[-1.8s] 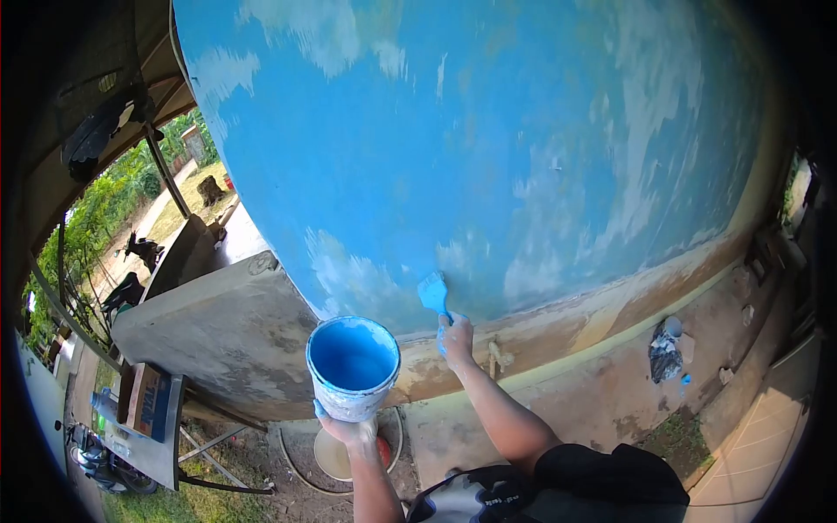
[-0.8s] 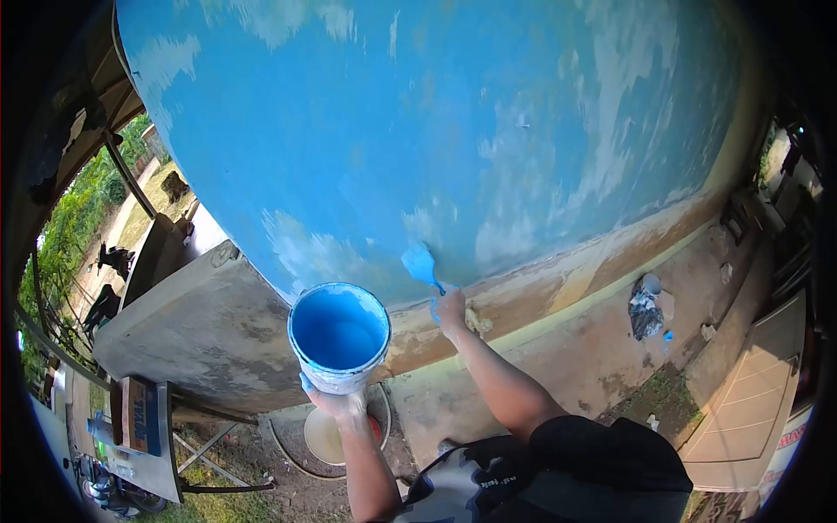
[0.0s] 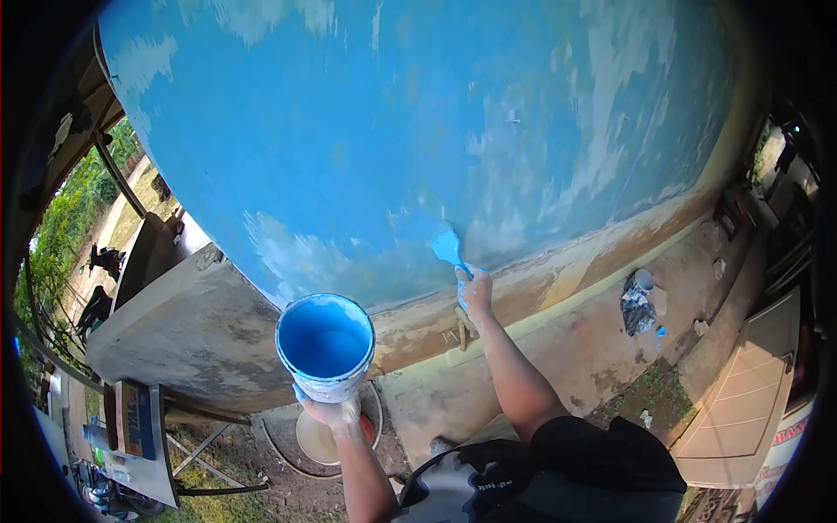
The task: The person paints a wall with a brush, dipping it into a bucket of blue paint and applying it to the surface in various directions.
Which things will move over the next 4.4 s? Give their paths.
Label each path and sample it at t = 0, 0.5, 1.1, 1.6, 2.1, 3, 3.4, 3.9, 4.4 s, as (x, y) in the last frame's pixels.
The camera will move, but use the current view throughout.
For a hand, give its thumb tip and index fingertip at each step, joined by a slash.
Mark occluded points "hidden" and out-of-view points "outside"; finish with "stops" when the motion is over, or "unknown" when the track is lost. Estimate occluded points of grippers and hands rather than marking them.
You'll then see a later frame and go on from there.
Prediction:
small white bucket of blue paint: (324, 346) (328, 340) (335, 334) (341, 328) (327, 331) (332, 357) (320, 362) (333, 355) (348, 341)
blue paint-covered paintbrush: (451, 252) (407, 206) (420, 220) (443, 277) (333, 223) (331, 346) (305, 351) (320, 350) (344, 330)
right hand: (453, 266)/(453, 269) (419, 229)/(422, 237) (430, 236)/(431, 247) (440, 287)/(439, 298) (358, 244)/(366, 245) (356, 339)/(358, 326) (329, 353)/(318, 342) (340, 352)/(334, 347) (377, 323)/(372, 310)

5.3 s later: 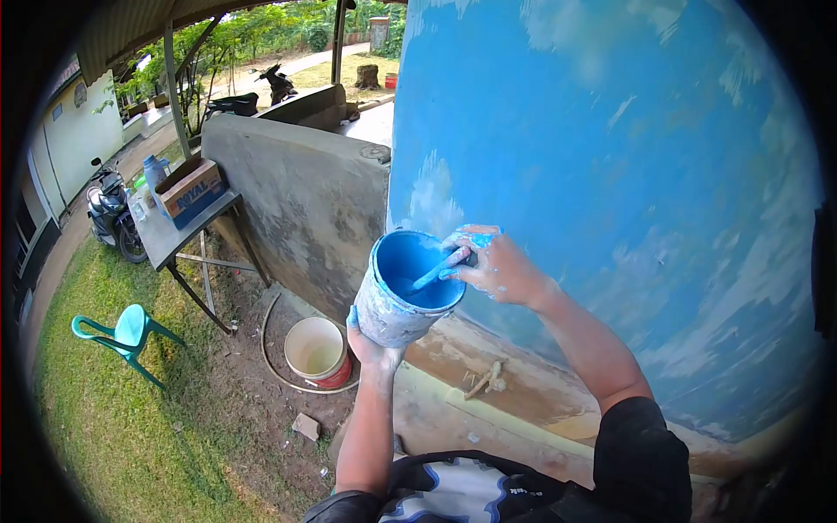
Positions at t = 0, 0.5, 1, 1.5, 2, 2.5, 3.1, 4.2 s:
small white bucket of blue paint: (407, 288) (410, 272) (402, 273) (374, 291) (390, 296) (396, 294) (365, 313) (363, 310)
blue paint-covered paintbrush: (438, 269) (436, 214) (428, 184) (420, 200) (428, 163) (442, 132) (432, 178) (441, 193)
left hand: (351, 307)/(378, 283) (358, 287)/(384, 268) (355, 289)/(377, 270) (332, 314)/(350, 293) (344, 313)/(365, 293) (348, 308)/(370, 288) (320, 332)/(340, 312) (322, 333)/(340, 313)
right hand: (450, 275)/(446, 258) (450, 209)/(453, 195) (440, 195)/(431, 188) (424, 207)/(426, 196) (429, 165)/(432, 156) (441, 137)/(445, 130) (426, 196)/(427, 184) (444, 207)/(443, 199)

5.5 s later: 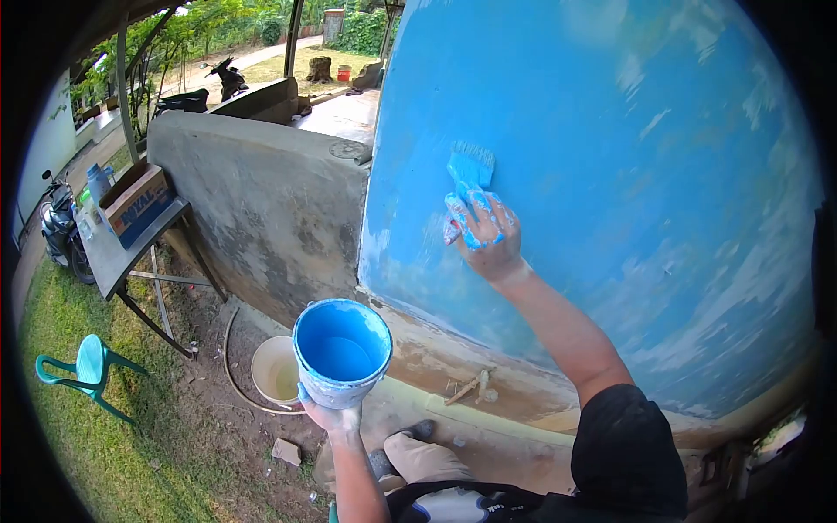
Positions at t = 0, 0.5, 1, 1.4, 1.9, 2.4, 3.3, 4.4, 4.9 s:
small white bucket of blue paint: (341, 352) (347, 349) (354, 346) (344, 352) (321, 354) (307, 359) (330, 345) (342, 346) (348, 345)
blue paint-covered paintbrush: (467, 183) (439, 226) (424, 206) (432, 153) (376, 260) (378, 196) (381, 247) (395, 331) (422, 322)
right hand: (456, 222)/(451, 201) (433, 241)/(430, 225) (416, 245)/(404, 229) (425, 174)/(419, 161) (370, 286)/(361, 271) (372, 231)/(364, 217) (381, 255)/(391, 231) (385, 340)/(398, 320) (451, 317)/(451, 311)

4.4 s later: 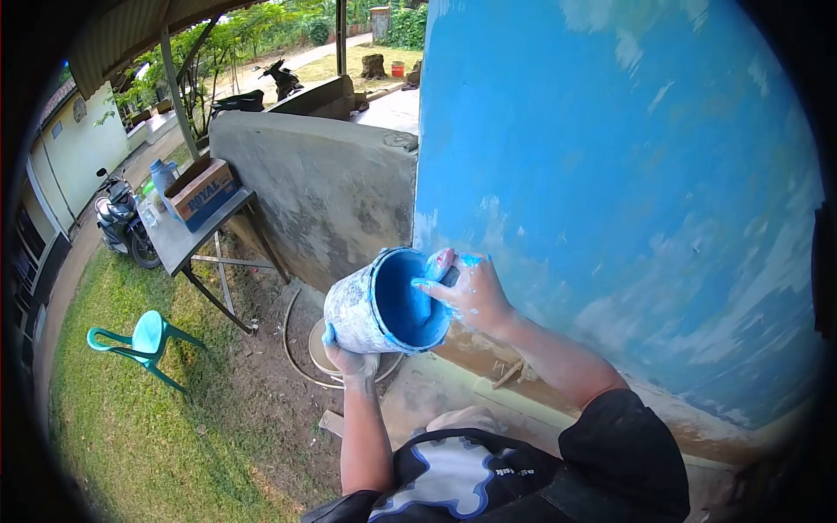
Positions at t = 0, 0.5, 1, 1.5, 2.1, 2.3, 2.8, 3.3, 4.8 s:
small white bucket of blue paint: (388, 303) (395, 305) (393, 325) (378, 328) (375, 327) (375, 327) (376, 327) (382, 327) (383, 328)
blue paint-covered paintbrush: (429, 281) (456, 280) (431, 260) (428, 257) (422, 259) (424, 248) (420, 267) (424, 258) (427, 219)
left hand: (325, 326)/(346, 295) (342, 326)/(366, 303) (347, 341)/(364, 321) (337, 344)/(351, 326) (335, 344)/(349, 325) (335, 344)/(348, 326) (337, 344)/(350, 325) (341, 344)/(354, 326) (343, 347)/(356, 328)
right hand: (420, 287)/(432, 273) (480, 276)/(481, 271) (436, 264)/(438, 255) (429, 262)/(430, 253) (423, 265)/(423, 258) (422, 253)/(423, 246) (420, 272)/(421, 266) (422, 267)/(422, 261) (425, 230)/(429, 226)

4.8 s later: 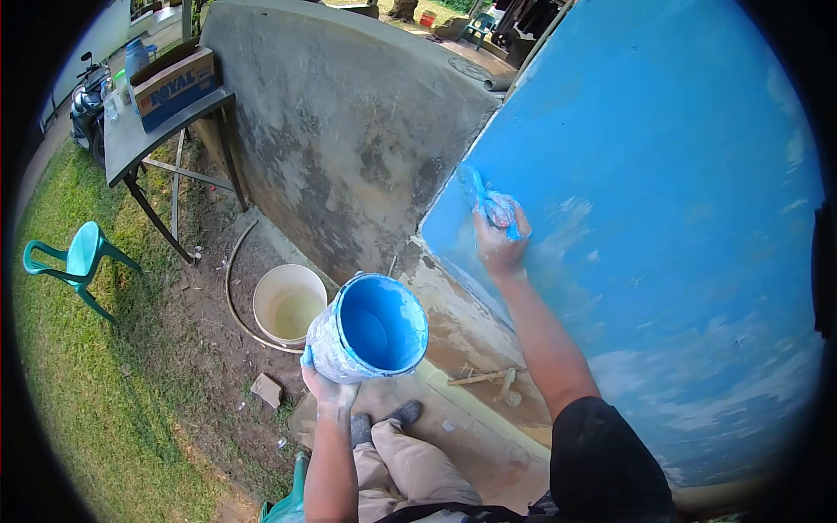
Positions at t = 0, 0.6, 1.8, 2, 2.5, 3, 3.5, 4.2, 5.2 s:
small white bucket of blue paint: (369, 327) (369, 322) (372, 347) (368, 358) (378, 367) (392, 375) (373, 383) (467, 387) (530, 443)
blue paint-covered paintbrush: (483, 195) (472, 227) (504, 196) (451, 257) (463, 224) (541, 190) (438, 288) (629, 436) (628, 472)
left hand: (307, 345)/(329, 319) (307, 340)/(329, 314) (309, 366)/(329, 338) (309, 377)/(328, 351) (323, 389)/(342, 363) (335, 401)/(354, 372) (326, 398)/(343, 375) (382, 416)/(416, 372) (461, 486)/(491, 433)
right hand: (473, 210)/(483, 206) (465, 242)/(467, 232) (498, 225)/(499, 209) (451, 280)/(442, 266) (454, 247)/(454, 231) (527, 220)/(535, 194) (433, 304)/(429, 292) (619, 451)/(633, 439) (620, 487)/(622, 475)

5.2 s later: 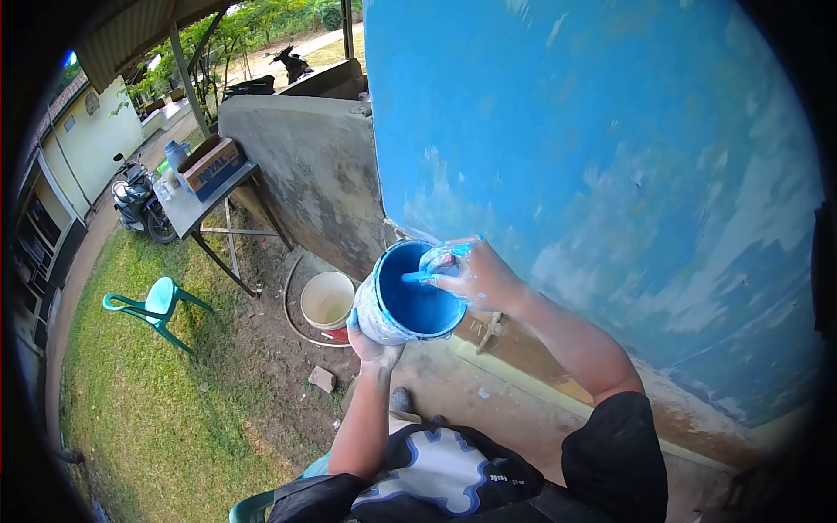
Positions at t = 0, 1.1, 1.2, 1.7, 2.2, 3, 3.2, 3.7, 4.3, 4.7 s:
small white bucket of blue paint: (409, 293) (392, 271) (379, 263) (356, 253) (355, 250) (351, 246) (343, 245) (349, 242) (354, 242) (366, 245)
blue paint-covered paintbrush: (430, 272) (456, 180) (444, 163) (426, 178) (423, 179) (422, 146) (418, 195) (435, 140) (443, 174) (445, 227)
left hand: (350, 307)/(377, 284) (344, 285)/(369, 267) (331, 277)/(356, 260) (307, 269)/(333, 252) (309, 266)/(332, 249) (305, 260)/(329, 245) (299, 261)/(323, 244) (304, 255)/(328, 241) (311, 255)/(335, 240) (322, 257)/(345, 244)
right hand: (430, 286)/(427, 275) (461, 187)/(465, 179) (446, 169)/(448, 164) (426, 181)/(424, 173) (424, 181)/(424, 174) (419, 173)/(412, 159) (416, 217)/(409, 207) (427, 175)/(420, 158) (433, 201)/(430, 185) (437, 248)/(434, 234)

